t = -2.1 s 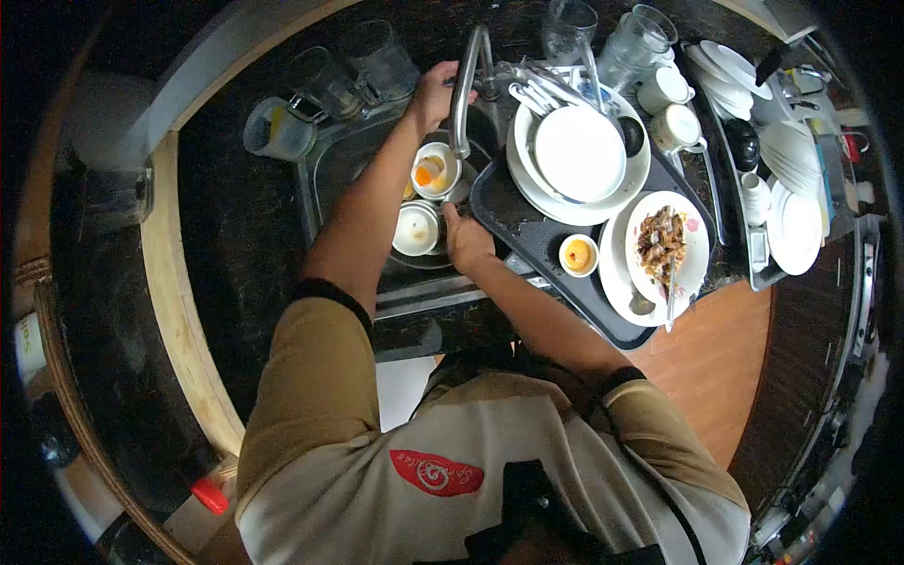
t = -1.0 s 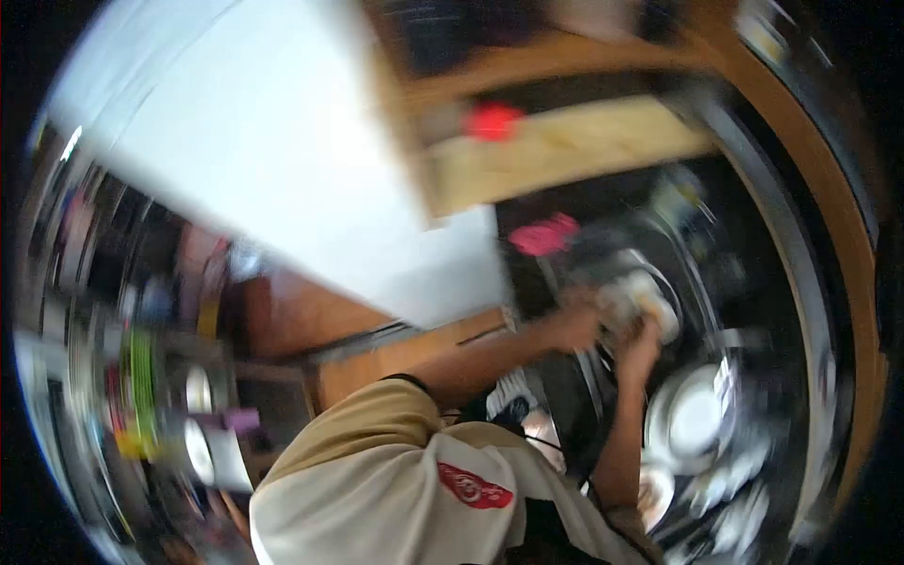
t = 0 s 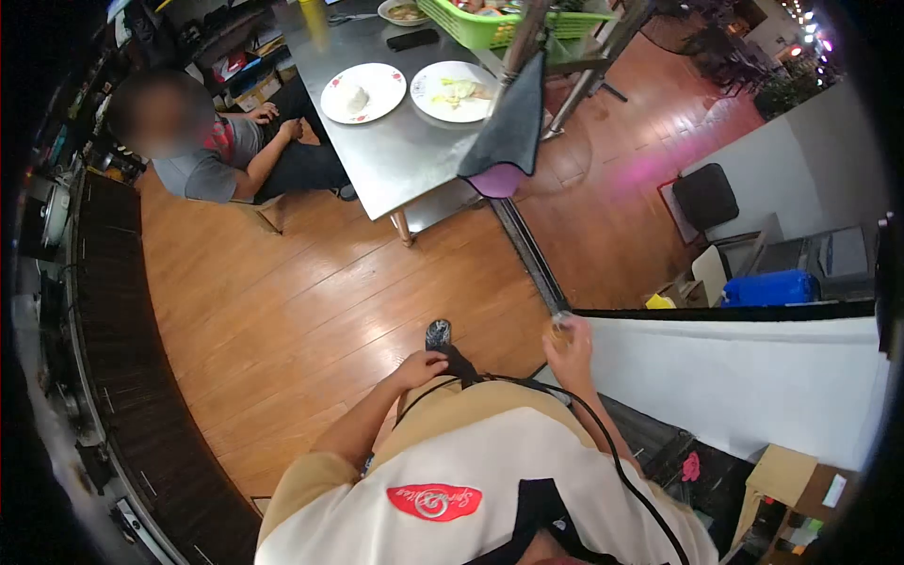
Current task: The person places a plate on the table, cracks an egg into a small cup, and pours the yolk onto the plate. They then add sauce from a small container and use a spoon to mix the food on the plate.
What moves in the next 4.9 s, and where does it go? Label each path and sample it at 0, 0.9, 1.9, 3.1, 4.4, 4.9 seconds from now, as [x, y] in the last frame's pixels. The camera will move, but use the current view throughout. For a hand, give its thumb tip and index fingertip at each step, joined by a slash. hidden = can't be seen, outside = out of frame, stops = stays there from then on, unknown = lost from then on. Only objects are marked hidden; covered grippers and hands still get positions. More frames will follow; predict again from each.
white plate with red flowers and rice: [363, 93] [363, 93] [362, 92] [340, 70] stops
white plate with lettuce and chicken: [455, 92] [455, 92] [454, 104] [395, 111] stops
small plastic cup of dark sauce: [562, 323] [422, 141] stops
small plastic cup of orange sauce: [562, 332] [421, 149] stops
small plastic cup of yolk-yellow sauce: [562, 339] [420, 158] stops
pale green lettuce leaf: hidden [451, 86] [451, 86] [451, 86] [400, 90] [412, 89]
left hand: [447, 363]/[448, 360] [360, 360]/[356, 359] [361, 126]/[368, 129] [364, 138]/[361, 141] [336, 163]/[338, 168] [356, 156]/[358, 160]
right hand: [548, 339]/[563, 324] [430, 123]/[448, 102] [467, 131]/[471, 133] [437, 133]/[425, 121] [402, 89]/[403, 88] [449, 119]/[446, 111]

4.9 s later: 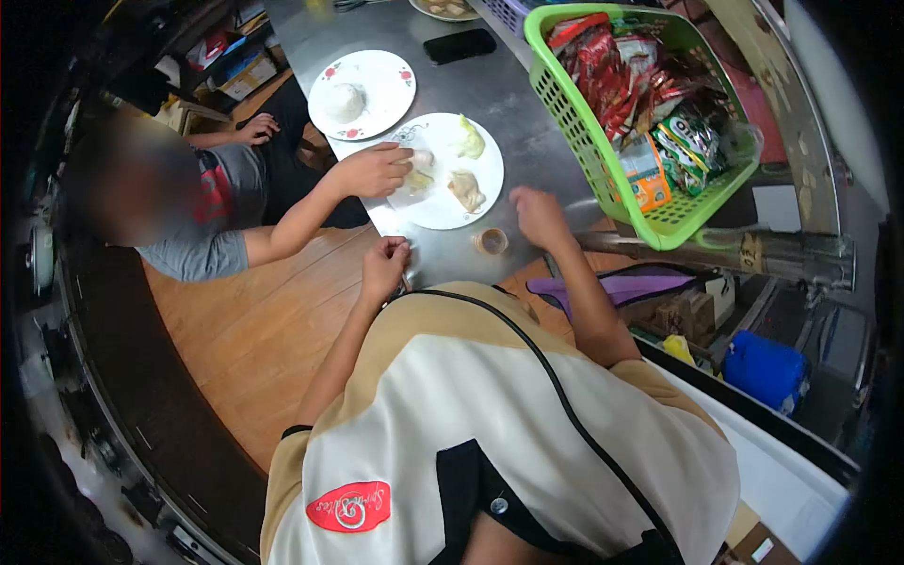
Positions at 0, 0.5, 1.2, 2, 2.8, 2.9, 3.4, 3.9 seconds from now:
small plastic cup of dark sauce: [493, 242] [490, 241] [506, 210] stops
small plastic cup of yolk-yellow sauce: [482, 244] [467, 245] [478, 244] hidden [446, 239] [439, 238] [424, 238] [423, 208]
left hand: [405, 242]/[405, 241] [470, 263]/[472, 235] [486, 256]/[483, 222] [480, 260]/[485, 238] [449, 256]/[441, 221] [442, 255]/[431, 218] [432, 250]/[409, 213] [431, 219]/[410, 180]
right hand: [520, 201]/[516, 185] [483, 255]/[489, 228] [510, 231]/[519, 205] [491, 266]/[485, 248] [455, 216]/[453, 218] [442, 214]/[440, 210] [422, 210]/[419, 210] [427, 193]/[420, 187]

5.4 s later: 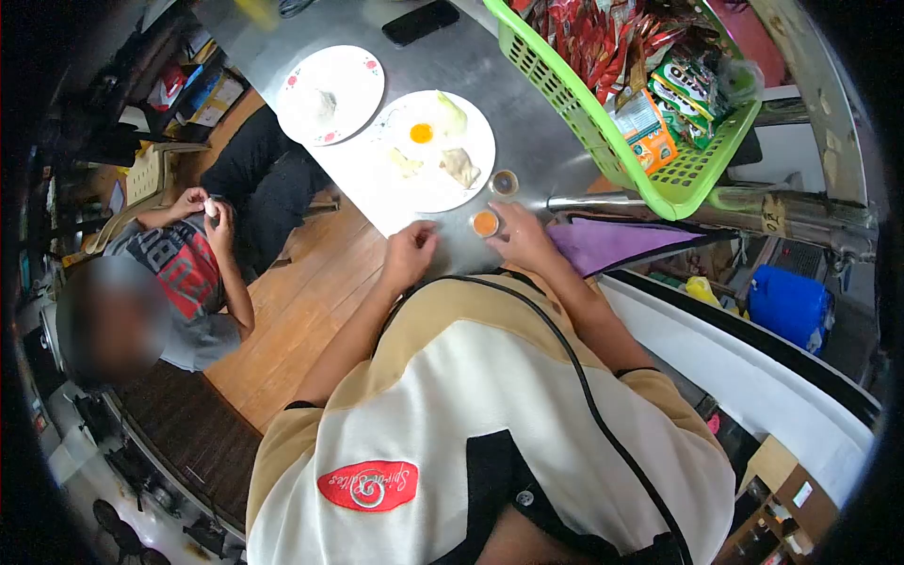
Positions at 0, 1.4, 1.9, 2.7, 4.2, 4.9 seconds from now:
small plastic cup of dark sauce: [504, 182] [504, 182] [504, 182] [495, 201] [434, 221] [414, 219]
small plastic cup of orange sauce: [484, 223] [464, 234] [462, 237] [463, 231] hidden [462, 230]
left hand: [437, 238]/[432, 225] [460, 245]/[463, 222] [463, 251]/[462, 225] [457, 249]/[440, 214] [440, 237]/[439, 212] [430, 225]/[419, 200]
right hand: [489, 238]/[491, 209] [465, 251]/[460, 227] [462, 256]/[452, 227] [493, 213]/[494, 188] [423, 237]/[439, 222] [411, 203]/[422, 208]

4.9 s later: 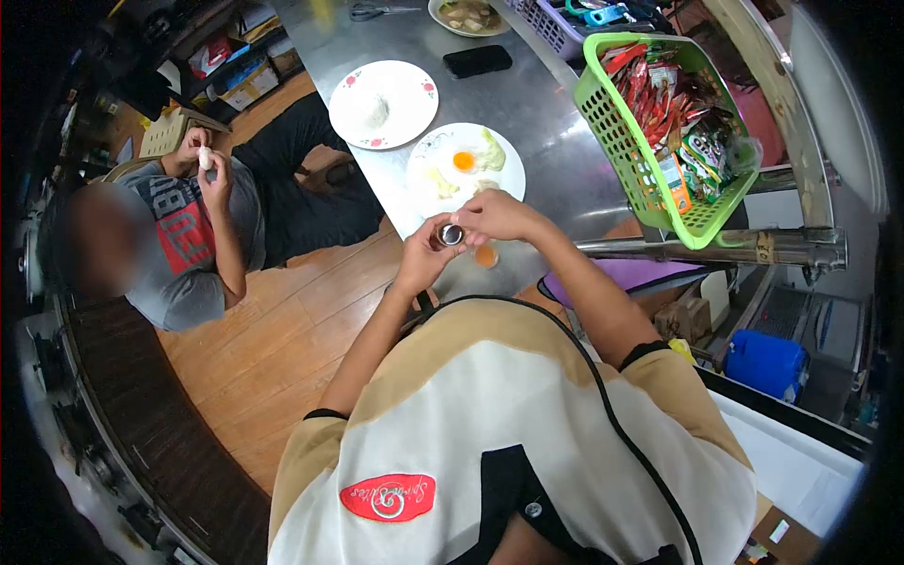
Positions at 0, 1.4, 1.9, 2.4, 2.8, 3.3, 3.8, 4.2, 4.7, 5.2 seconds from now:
small plastic cup of dark sauce: [449, 234] [463, 204] stops
metal spoon: hidden hidden hidden outside [467, 184] [498, 169] [497, 169] [573, 214] [675, 403] [549, 261]
left hand: [462, 243]/[457, 218] [472, 225]/[448, 191] [337, 335]/[325, 329] [336, 323]/[327, 320] [383, 234]/[391, 244] [375, 204]/[393, 226] stops
right hand: [453, 218]/[459, 226] outside outside outside [490, 181]/[472, 174] [495, 168]/[487, 166] [496, 167]/[486, 165] [575, 216]/[561, 221] [723, 384]/[687, 394] [553, 252]/[540, 261]

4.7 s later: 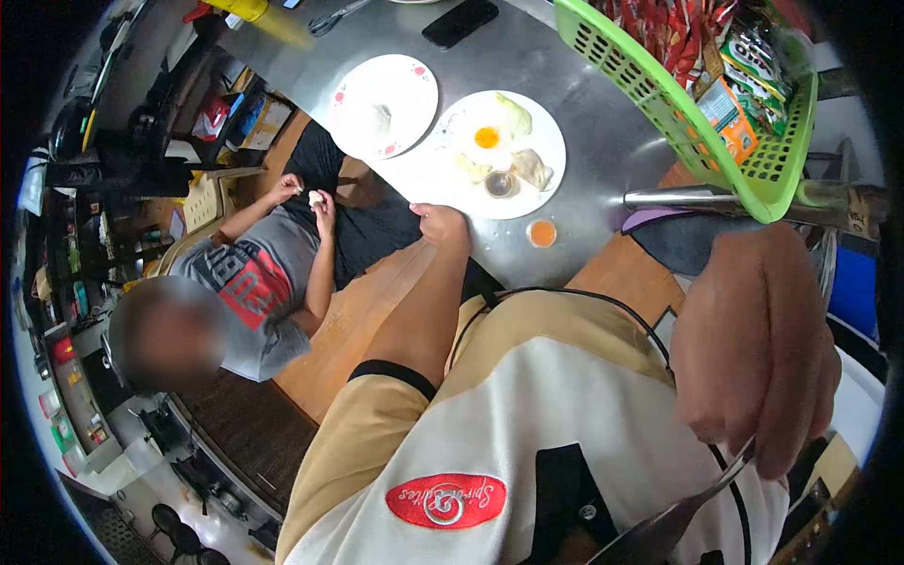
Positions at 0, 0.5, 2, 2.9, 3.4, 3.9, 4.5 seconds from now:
metal spoon: [699, 501] [576, 287] [536, 125] stops
piece of cooked chicken: [531, 169] [531, 169] [531, 169] [525, 151] [524, 160] stops
right hand: [773, 468]/[735, 464] [579, 275]/[566, 286] [554, 181]/[544, 165] [539, 169]/[535, 151] [529, 155]/[535, 145] [527, 167]/[531, 154] [529, 171]/[530, 155]

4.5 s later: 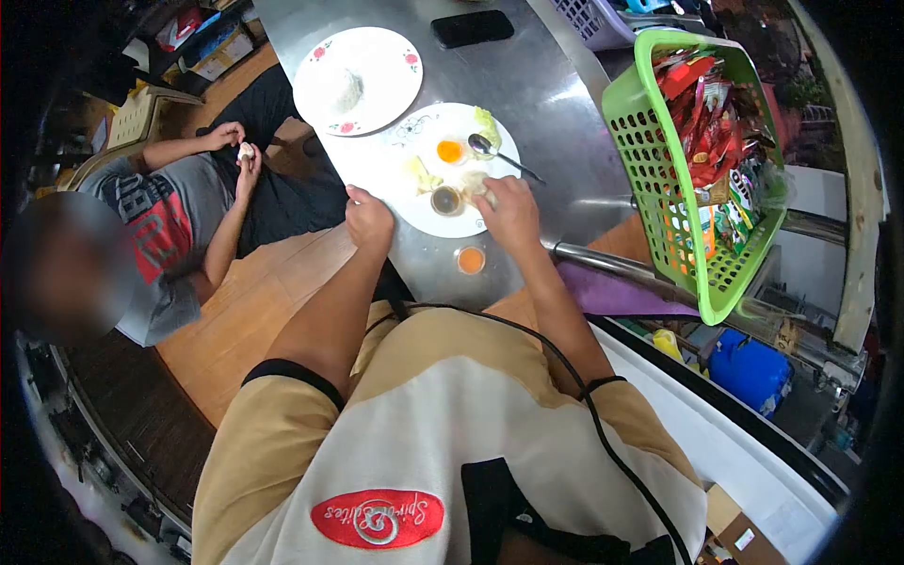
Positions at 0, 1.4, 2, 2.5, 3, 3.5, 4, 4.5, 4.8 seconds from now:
left hand: [352, 182]/[360, 199] [460, 189]/[455, 188] stops
right hand: [481, 197]/[487, 182] [485, 205]/[492, 184] [485, 207]/[494, 186] [493, 187]/[497, 181] [507, 182]/[508, 176] [511, 181]/[510, 177] [493, 204]/[492, 187] [484, 201]/[491, 184] [482, 199]/[494, 185]

